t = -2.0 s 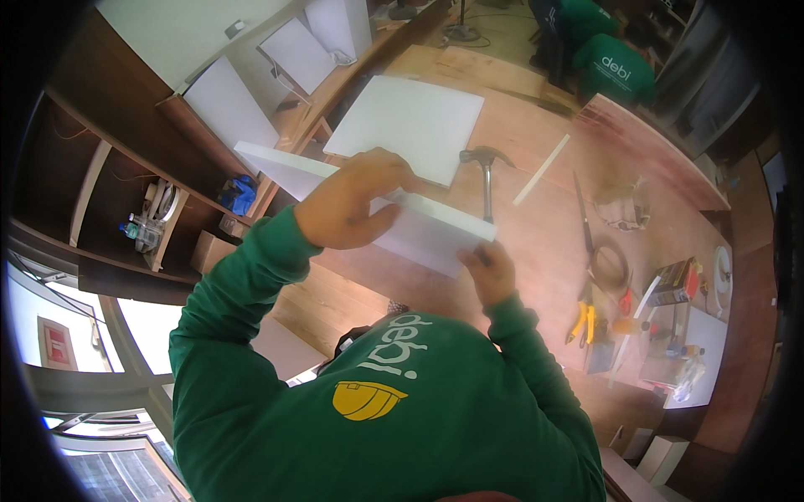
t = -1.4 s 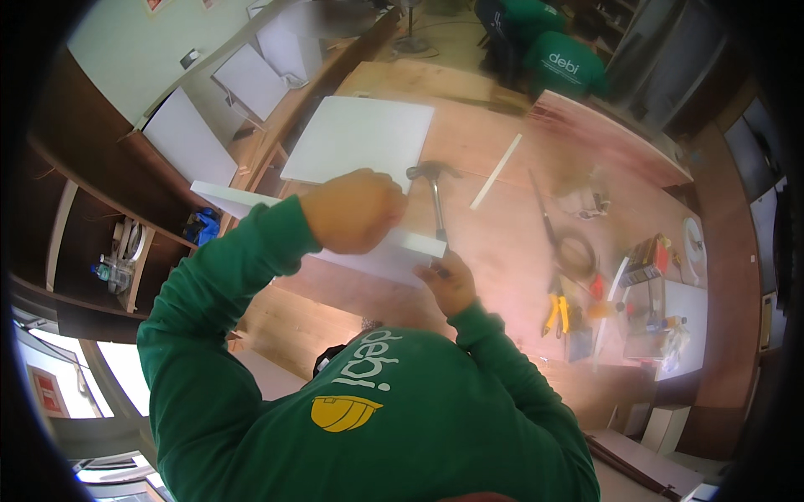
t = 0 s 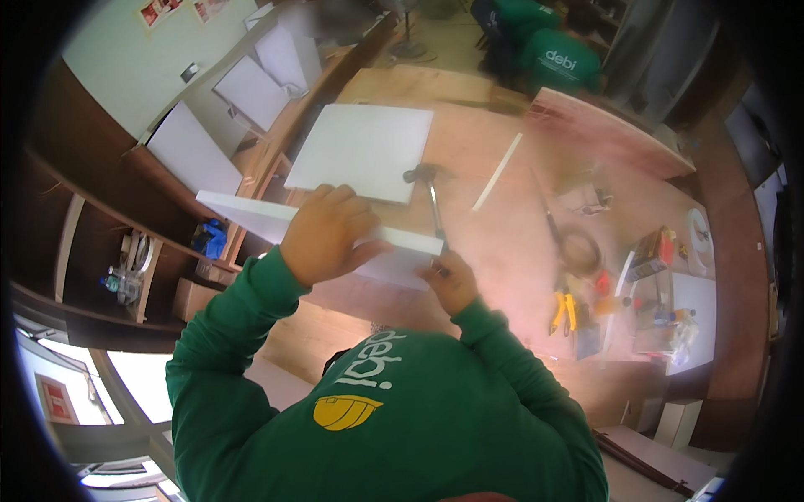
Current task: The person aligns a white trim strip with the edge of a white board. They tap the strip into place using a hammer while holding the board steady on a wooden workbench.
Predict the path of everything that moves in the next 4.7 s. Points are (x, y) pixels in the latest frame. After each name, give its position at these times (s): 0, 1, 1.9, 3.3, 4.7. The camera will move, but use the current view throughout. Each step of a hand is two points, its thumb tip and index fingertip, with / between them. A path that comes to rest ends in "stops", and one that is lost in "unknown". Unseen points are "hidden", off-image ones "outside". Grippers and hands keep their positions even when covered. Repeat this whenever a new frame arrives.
left hand: (378, 250)/(371, 226) (382, 250)/(402, 231) (397, 249)/(410, 229) (409, 248)/(417, 233) (418, 256)/(430, 238)

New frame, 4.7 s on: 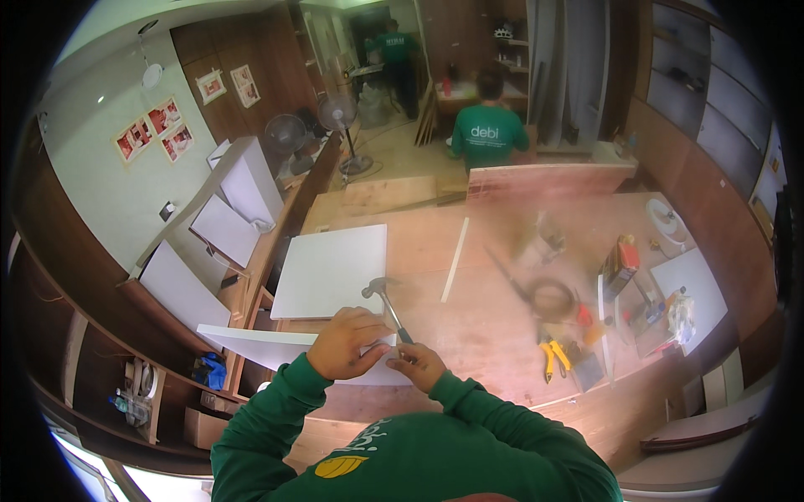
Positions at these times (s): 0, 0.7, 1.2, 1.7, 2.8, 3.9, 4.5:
white board with edge trim: (301, 351) (303, 351) (320, 353) (309, 346) (291, 347) (284, 347) (270, 345)
claw hammer: (394, 319) (396, 319) (400, 313) (415, 308) (392, 345) (264, 343) (264, 347)
left hand: (384, 350)/(388, 334) (371, 350)/(369, 333) (305, 343)/(300, 328) (241, 332)/(238, 318) (228, 334)/(231, 320) (248, 341)/(248, 330) (243, 343)/(245, 332)
right hand: (389, 363)/(390, 356) (389, 363)/(396, 359) (395, 361)/(398, 350) (406, 353)/(408, 348) (387, 362)/(387, 373) (258, 361)/(262, 373) (258, 356)/(260, 370)

